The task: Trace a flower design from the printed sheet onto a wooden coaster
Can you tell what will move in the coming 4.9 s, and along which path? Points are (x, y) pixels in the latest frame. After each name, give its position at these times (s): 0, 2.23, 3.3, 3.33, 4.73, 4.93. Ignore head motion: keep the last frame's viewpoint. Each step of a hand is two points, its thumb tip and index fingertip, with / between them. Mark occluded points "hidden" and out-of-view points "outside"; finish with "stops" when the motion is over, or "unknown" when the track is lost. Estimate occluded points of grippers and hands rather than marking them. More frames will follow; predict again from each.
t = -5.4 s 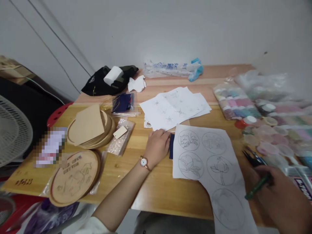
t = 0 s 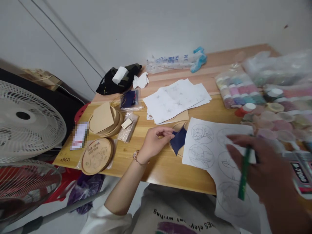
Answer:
green pencil: (245, 172) hidden (217, 172) (209, 171) (176, 171) (176, 172)
printed sheet with circular flower designs: (219, 159) hidden (212, 157) (211, 157) (213, 160) (212, 160)
left hand: (174, 136)/(174, 132) (171, 126)/(171, 127) (173, 127)/(173, 127) (173, 127)/(173, 127) (170, 128)/(170, 126) (168, 128)/(170, 126)

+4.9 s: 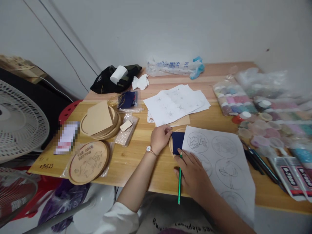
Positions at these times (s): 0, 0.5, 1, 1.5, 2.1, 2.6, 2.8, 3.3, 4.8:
green pencil: (180, 178) (190, 181) (184, 181) (183, 182) (180, 178) (176, 178) (176, 177) (176, 177) hidden
right hand: (180, 166)/(174, 158) (186, 169)/(183, 159) (180, 170)/(175, 158) (179, 171)/(174, 160) (176, 168)/(172, 156) (173, 168)/(169, 156) stops

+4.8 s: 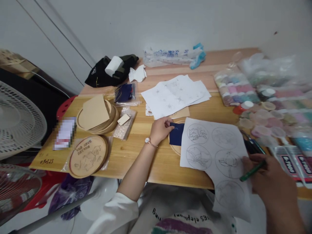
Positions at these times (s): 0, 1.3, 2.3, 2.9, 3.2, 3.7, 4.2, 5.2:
green pencil: hidden (251, 169) (239, 166) (235, 165) (230, 161) (180, 176) (188, 180) (203, 177)
printed sheet with circular flower designs: hidden (212, 158) (204, 157) (201, 158) (200, 158) (202, 156) (202, 151) (206, 148)
left hand: (173, 128)/(173, 123) (173, 127)/(174, 125) (174, 120)/(167, 130) (175, 125)/(171, 129) (175, 126)/(171, 128) (175, 126)/(171, 129) (174, 126)/(174, 128) (171, 128)/(174, 125)

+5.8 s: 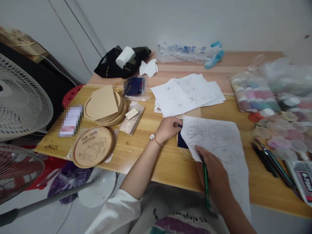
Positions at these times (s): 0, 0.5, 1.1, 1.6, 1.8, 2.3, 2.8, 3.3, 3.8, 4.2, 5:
green pencil: (206, 181) (206, 177) (209, 176) (213, 179) (213, 180) (212, 185) (213, 192) (221, 197) (217, 191) (211, 189) (202, 161)
left hand: (179, 129)/(185, 127) (174, 140)/(177, 139) (183, 160)/(184, 148) (190, 171)/(186, 151) (190, 170)/(185, 151) (190, 170)/(185, 152) (187, 169)/(185, 153) (186, 167)/(186, 151) (184, 166)/(188, 149) (184, 166)/(188, 150) (181, 167)/(186, 155)
right hand: (199, 160)/(195, 148) (199, 158)/(194, 148) (200, 157)/(194, 150) (201, 158)/(195, 150) (201, 158)/(196, 150) (201, 163)/(194, 152) (200, 167)/(194, 156) (206, 170)/(199, 156) (202, 168)/(195, 155) (193, 171)/(192, 154) (190, 150)/(189, 138)

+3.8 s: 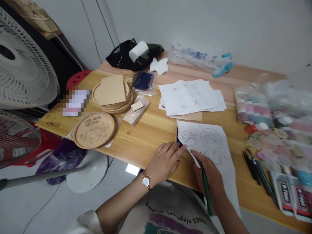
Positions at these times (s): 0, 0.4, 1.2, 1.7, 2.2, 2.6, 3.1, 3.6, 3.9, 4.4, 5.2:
green pencil: (206, 187) (201, 184) (196, 160) (198, 164) (228, 156) (262, 171) (262, 172) (262, 174) (274, 178) (288, 186) (286, 187)
printed sheet with circular flower designs: (209, 153) (208, 154) (207, 152) (209, 153) (209, 151) (227, 155) (226, 156) (225, 157) (230, 159) (237, 163) (235, 164)
dark blue carbon paper: (178, 137) (178, 137) (178, 137) (178, 137) (178, 137) (178, 137) (178, 137) (198, 140) (198, 140) (199, 142) (199, 143)
left hand: (179, 161)/(186, 146) (179, 161)/(186, 147) (176, 163)/(182, 153) (177, 162)/(185, 151) (184, 160)/(191, 152) (183, 161)/(183, 146) (186, 162)/(185, 146) (184, 162)/(184, 147) (182, 160)/(181, 146) stops
right hand: (195, 166)/(191, 153) (187, 167)/(188, 152) (187, 148)/(188, 138) (188, 150)/(189, 140) (206, 138)/(212, 134) (228, 143)/(233, 136) (227, 144)/(232, 136) (226, 145)/(231, 137) (235, 147)/(238, 138) (242, 151)/(246, 140) (240, 152)/(244, 143)

